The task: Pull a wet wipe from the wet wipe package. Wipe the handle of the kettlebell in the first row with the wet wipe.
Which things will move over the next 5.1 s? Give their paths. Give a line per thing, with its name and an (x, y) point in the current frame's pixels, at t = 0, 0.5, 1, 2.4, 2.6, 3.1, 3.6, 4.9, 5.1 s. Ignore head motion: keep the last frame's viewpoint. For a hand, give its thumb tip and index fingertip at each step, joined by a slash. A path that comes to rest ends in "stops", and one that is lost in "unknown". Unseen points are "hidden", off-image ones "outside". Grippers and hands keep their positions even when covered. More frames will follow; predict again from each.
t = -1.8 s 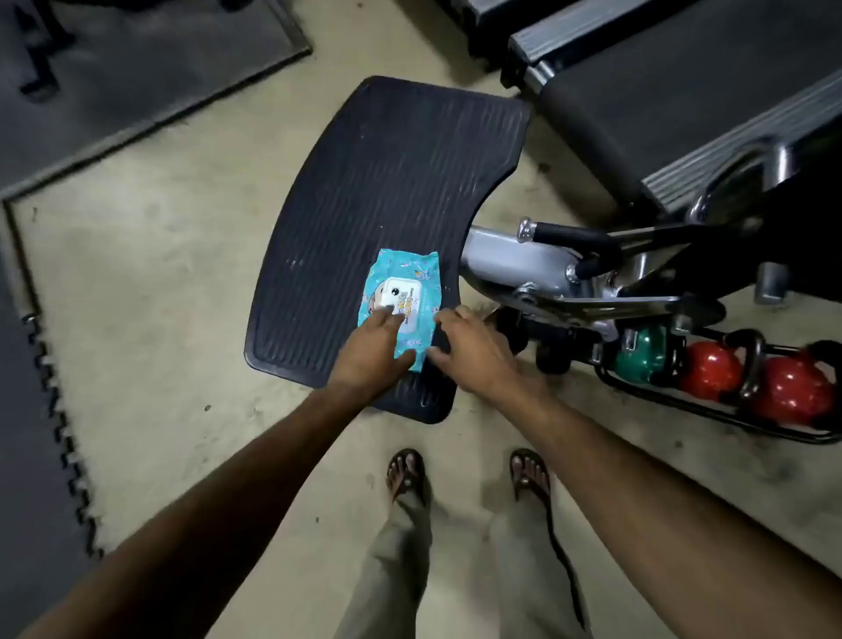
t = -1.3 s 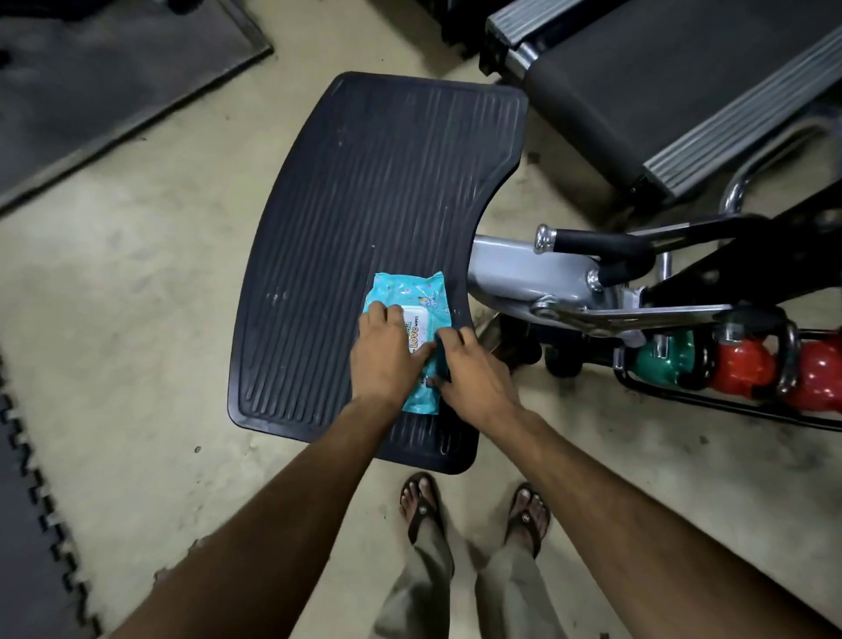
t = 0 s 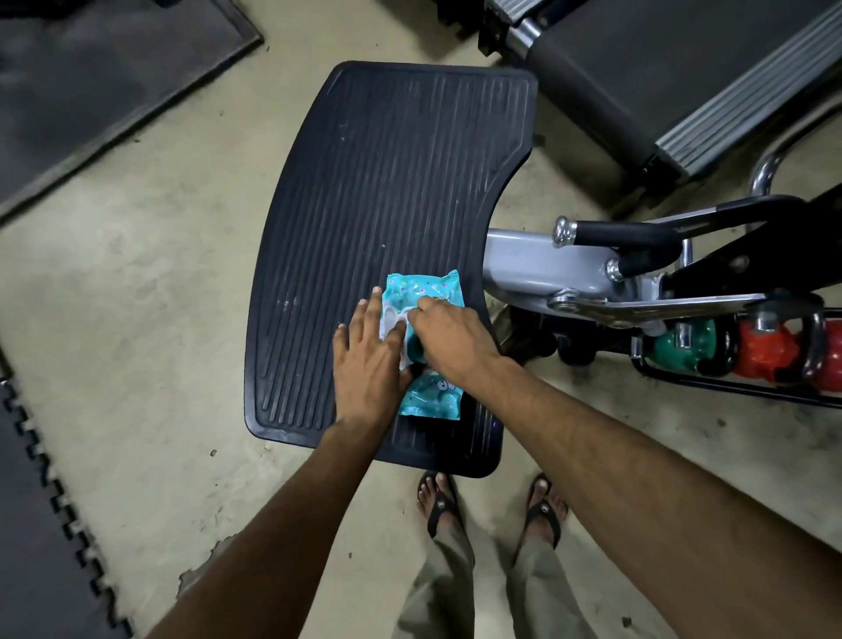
white wet wipe: hidden hidden hidden (532, 286) (691, 354) hidden hidden hidden hidden
left hand: (417, 363)/(398, 314) (427, 358)/(400, 313) (425, 359)/(402, 309) (454, 355)/(439, 307) (520, 374)/(589, 351) unknown
right hand: (429, 339)/(416, 320) (425, 326)/(432, 325) (430, 329)/(427, 326) (626, 236)/(612, 255) outside unknown

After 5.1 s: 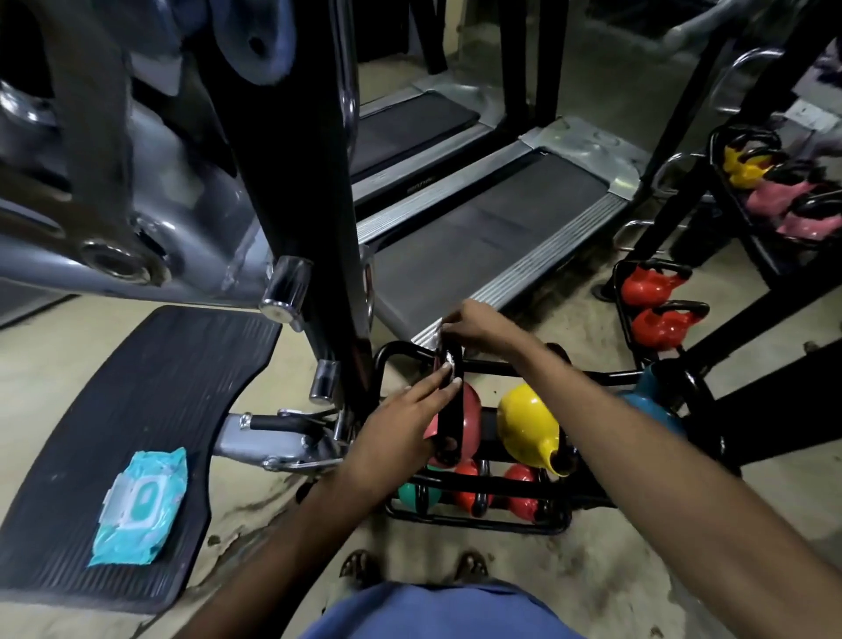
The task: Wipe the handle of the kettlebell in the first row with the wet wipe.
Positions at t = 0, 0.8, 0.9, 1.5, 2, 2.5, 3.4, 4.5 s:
left hand: (447, 439)/(459, 371) (448, 439)/(459, 373) (449, 438)/(458, 372) (446, 438)/(457, 371) (445, 441)/(458, 375) (433, 468)/(462, 402) stops
right hand: (442, 334)/(449, 346) (463, 361)/(451, 354) (465, 343)/(461, 349) (454, 334)/(466, 337) (463, 360)/(452, 361) (432, 350)/(443, 354) (467, 350)/(451, 358) (467, 358)/(458, 358)

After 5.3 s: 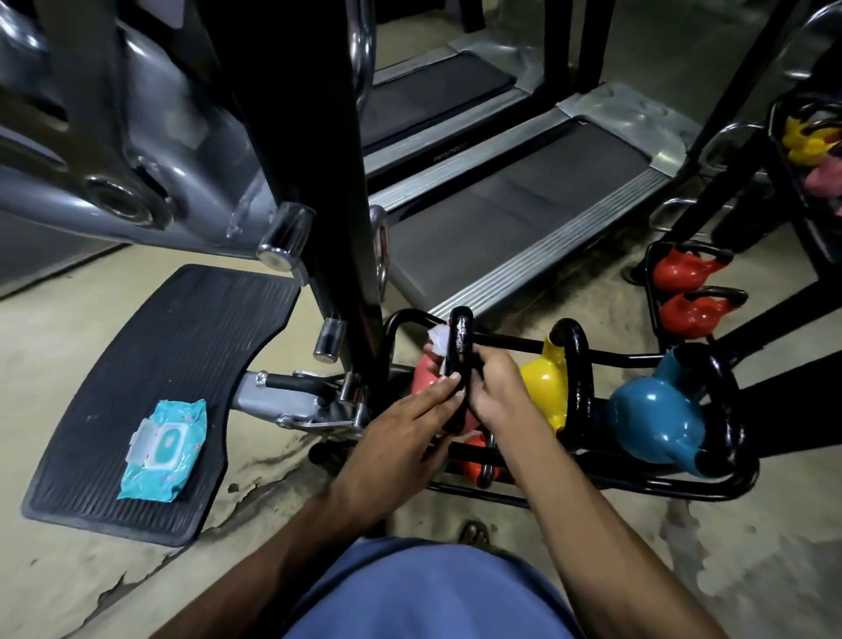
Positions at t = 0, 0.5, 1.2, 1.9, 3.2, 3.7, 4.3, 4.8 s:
white wet wipe: (439, 339) (452, 328) (476, 342) (462, 324) hidden (467, 362) (455, 355) (458, 362)
left hand: (448, 437)/(461, 391) (459, 449)/(457, 408) (431, 470)/(456, 411) (433, 479)/(456, 420) (433, 509)/(448, 440) (433, 495)/(456, 425) (430, 503)/(454, 428) (436, 499)/(455, 427)
right hand: (462, 350)/(437, 339) (458, 343)/(451, 328) (474, 340)/(463, 344) (440, 370)/(440, 363) (435, 386)/(437, 367) (474, 362)/(474, 369) (451, 359)/(450, 351) (465, 360)/(466, 364)

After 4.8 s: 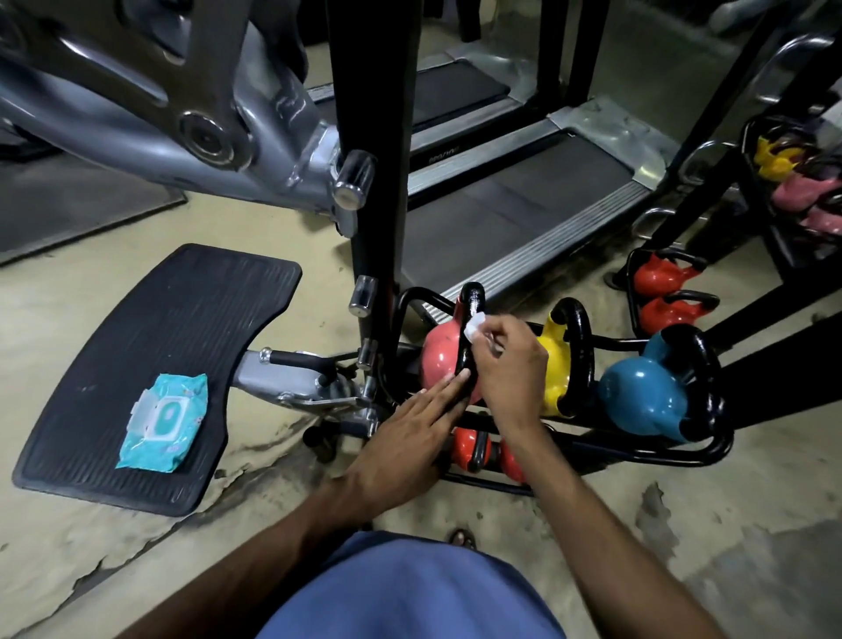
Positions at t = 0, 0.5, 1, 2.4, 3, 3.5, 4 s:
white wet wipe: (475, 327) (488, 338) hidden (466, 330) (487, 354) (484, 365) (481, 377)
left hand: (449, 454)/(470, 386) (443, 459)/(471, 387) (446, 464)/(461, 389) (437, 329)/(465, 307) (439, 399)/(445, 341) (427, 421)/(446, 370) (430, 423)/(445, 358)
right hand: (481, 325)/(482, 328) (487, 334)/(483, 333) (452, 357)/(456, 351) (462, 361)/(458, 347) (485, 348)/(478, 341) (448, 371)/(449, 356) (481, 360)/(465, 343)

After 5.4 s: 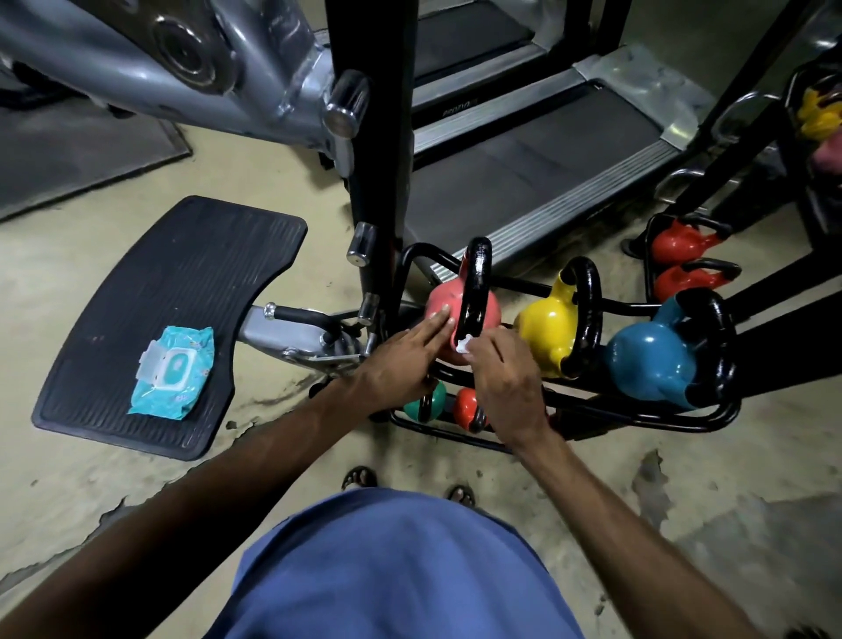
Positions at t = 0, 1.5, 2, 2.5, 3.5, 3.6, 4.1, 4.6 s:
white wet wipe: (464, 345) (470, 328) (473, 333) (476, 338) hidden hidden hidden (491, 305)
left hand: (433, 379)/(449, 312) (429, 383)/(450, 316) (416, 381)/(444, 335) (427, 379)/(451, 313) (431, 389)/(464, 317) (421, 382)/(465, 314) (424, 364)/(473, 303) (437, 369)/(473, 310)
right hand: (480, 345)/(476, 348) (474, 337)/(472, 328) (450, 344)/(451, 331) (478, 338)/(482, 337) (465, 277)/(464, 268) (466, 256)/(468, 256) (490, 231)/(496, 244) (496, 306)/(487, 317)

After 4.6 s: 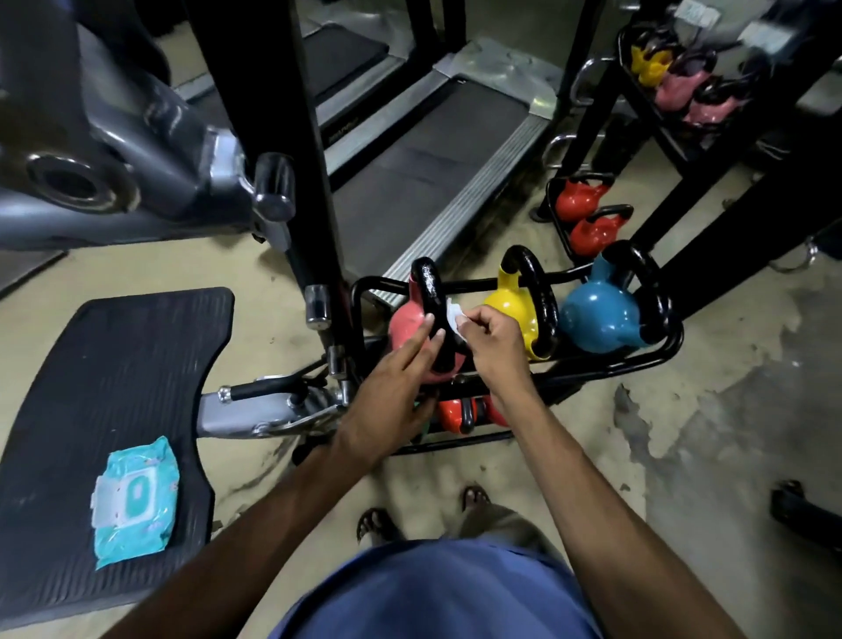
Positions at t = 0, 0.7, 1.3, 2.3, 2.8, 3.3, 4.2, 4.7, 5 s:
white wet wipe: (455, 318) (541, 236) hidden (508, 246) (505, 253) (501, 259) (516, 263) (524, 265) (528, 245)
left hand: (426, 396)/(441, 328) (556, 338)/(548, 277) (553, 335)/(546, 272) (555, 332)/(547, 272) (559, 332)/(547, 271) (561, 343)/(520, 298) (559, 336)/(521, 319) (560, 344)/(522, 303) (555, 346)/(522, 302)
right hand: (459, 317)/(456, 331) (544, 229)/(548, 237) (503, 256)/(499, 248) (516, 239)/(521, 250) (504, 243)/(502, 238) (522, 265)/(501, 262) (490, 261)/(484, 264) (528, 254)/(524, 261) (533, 244)/(531, 250)

